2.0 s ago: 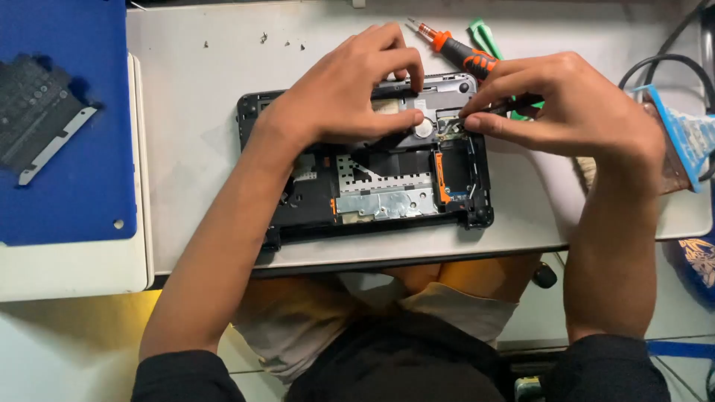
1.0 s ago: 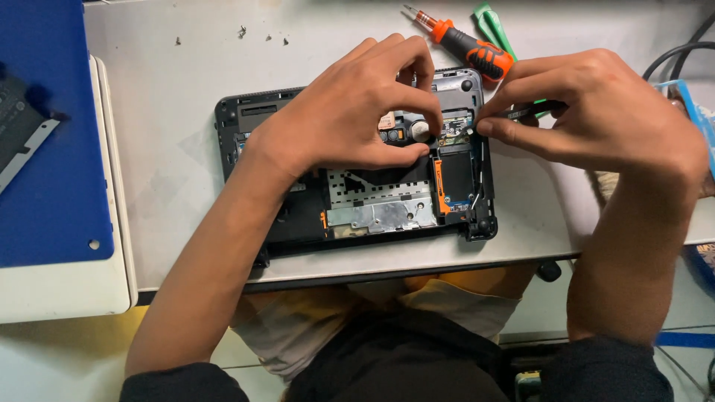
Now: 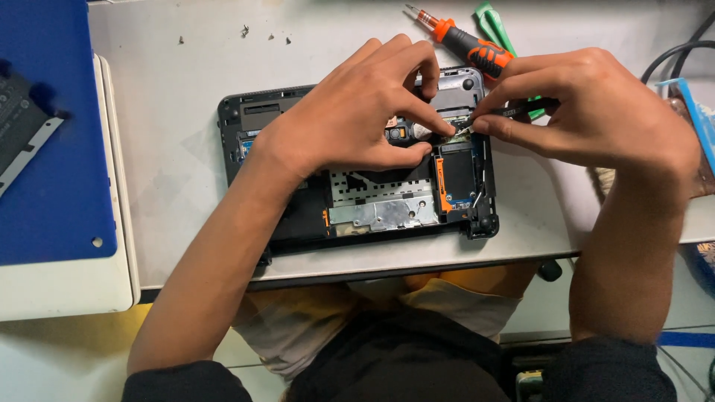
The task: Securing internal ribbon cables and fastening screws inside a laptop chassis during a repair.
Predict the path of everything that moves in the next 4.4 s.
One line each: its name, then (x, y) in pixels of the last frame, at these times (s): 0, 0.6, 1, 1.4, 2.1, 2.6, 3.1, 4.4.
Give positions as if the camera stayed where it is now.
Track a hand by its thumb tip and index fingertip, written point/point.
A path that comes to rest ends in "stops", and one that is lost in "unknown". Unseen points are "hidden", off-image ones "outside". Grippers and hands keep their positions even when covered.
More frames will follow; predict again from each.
black tweezers: (509, 112) (511, 113) (511, 112) (513, 113) (511, 113) (510, 114) (509, 114) (535, 100)
left hand: (429, 146)/(451, 134) (426, 144)/(441, 136) (431, 154)/(432, 138) (431, 157)/(426, 139) (429, 154)/(436, 137) (433, 141)/(428, 139) (438, 142)/(429, 145) (433, 158)/(463, 143)
right hand: (481, 128)/(485, 119) (487, 129)/(481, 126) (485, 130)/(483, 124) (484, 131)/(484, 126) (483, 129)/(481, 123) (481, 130)/(481, 126) (479, 128)/(481, 127) (500, 110)/(504, 107)

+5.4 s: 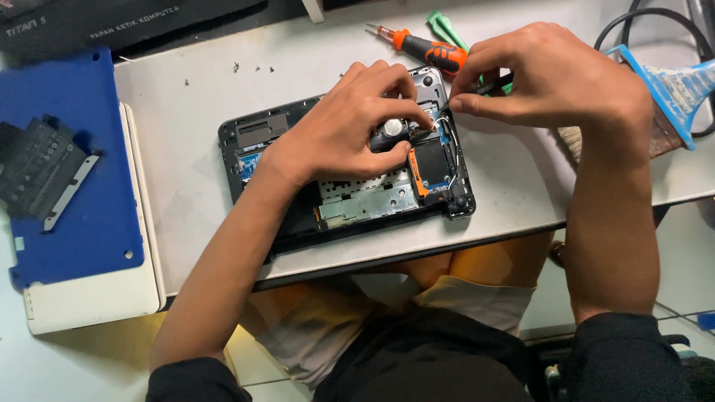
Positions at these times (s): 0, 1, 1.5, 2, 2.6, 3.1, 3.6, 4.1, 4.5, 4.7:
left hand: (406, 143)/(428, 132) (413, 134)/(428, 116) (416, 142)/(429, 126) (420, 139)/(427, 126) (430, 118)/(419, 109) (433, 123)/(417, 116) (427, 117)/(417, 115) (430, 122)/(417, 110) (428, 128)/(424, 115) (427, 130)/(424, 117)
right hand: (456, 107)/(464, 104) (456, 104)/(463, 101) (458, 108)/(465, 104) (457, 103)/(468, 101) (458, 96)/(467, 91) (460, 98)/(469, 94) (465, 97)/(468, 96) (464, 93)/(475, 91) stops

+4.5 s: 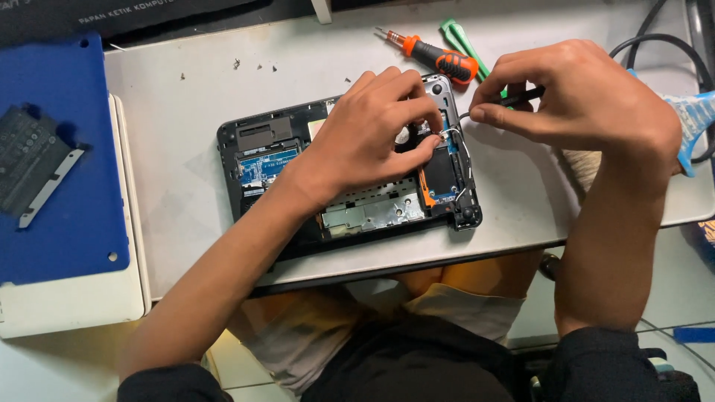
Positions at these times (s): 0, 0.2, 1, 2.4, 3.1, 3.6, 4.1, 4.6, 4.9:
black tweezers: (505, 102) (506, 99) (498, 108) (500, 104) (503, 116) stops
left hand: (436, 140)/(433, 128) (435, 142)/(433, 129) (450, 160)/(434, 143) (438, 137)/(434, 134) (437, 152)/(429, 152) (422, 139)/(427, 131) (418, 146)/(430, 139) stops

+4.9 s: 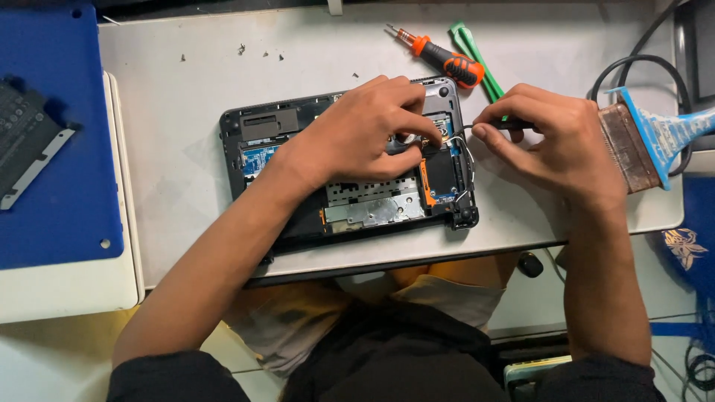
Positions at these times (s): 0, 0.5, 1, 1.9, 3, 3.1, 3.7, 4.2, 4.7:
black tweezers: (503, 125) (504, 126) (503, 125) (491, 120) (485, 123) (486, 123) (486, 123) (490, 122) (483, 124)
left hand: (421, 148)/(437, 144) (420, 150)/(438, 142) (423, 154)/(436, 141) (408, 144)/(438, 140) (412, 156)/(436, 137) (413, 158)/(431, 139) (426, 157)/(418, 145) (435, 153)/(421, 149) (435, 156)/(423, 146)
right hand: (476, 128)/(479, 124) (477, 128)/(483, 122) (483, 119)/(491, 122) (455, 134)/(465, 137) (458, 138)/(467, 142) (461, 138)/(472, 144) (460, 136)/(475, 143) (460, 134)/(469, 132) (464, 139)/(469, 132)

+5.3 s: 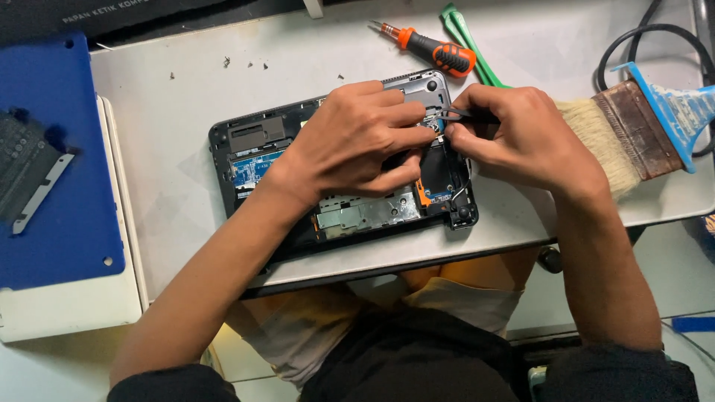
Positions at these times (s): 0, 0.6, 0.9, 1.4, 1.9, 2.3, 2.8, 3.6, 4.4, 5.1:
left hand: (421, 157)/(409, 145) (418, 157)/(409, 146) (420, 155)/(408, 143) (400, 152)/(427, 138) (399, 153)/(426, 136) (412, 155)/(411, 141) (402, 157)/(423, 146) (396, 140)/(428, 140) (396, 146)/(418, 137) (392, 146)/(418, 137)

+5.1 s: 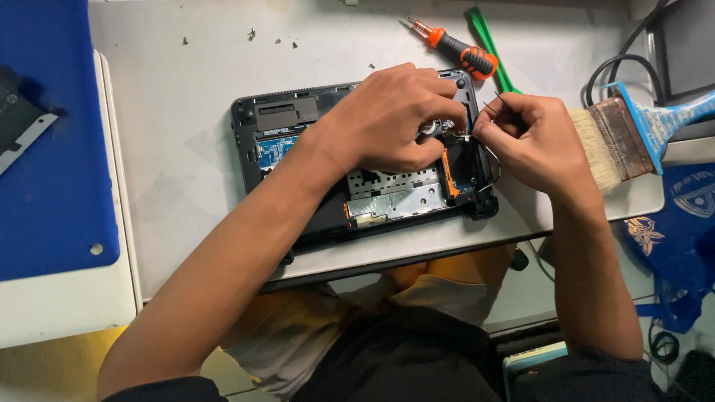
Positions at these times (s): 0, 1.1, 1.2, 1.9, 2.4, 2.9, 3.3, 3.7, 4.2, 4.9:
black tweezers: (507, 116) (510, 114) (508, 115) (511, 108) (508, 108) (505, 110) (499, 119) (495, 123) (503, 123) (520, 149)
left hand: (429, 140)/(451, 133) (433, 140)/(451, 135) (436, 144)/(448, 137) (446, 155)/(441, 136) (452, 154)/(439, 137) (453, 149)/(439, 139) (449, 153)/(441, 137) (447, 150)/(439, 140) (442, 147)/(447, 138) (441, 143)/(459, 130)
right hand: (478, 124)/(481, 136) (484, 127)/(487, 139) (485, 127)/(489, 137) (484, 128)/(488, 133) (483, 128)/(487, 134) (481, 127)/(484, 134) (479, 121)/(485, 132) (477, 126)/(484, 132) (477, 123)/(485, 133) (483, 145)/(481, 118)

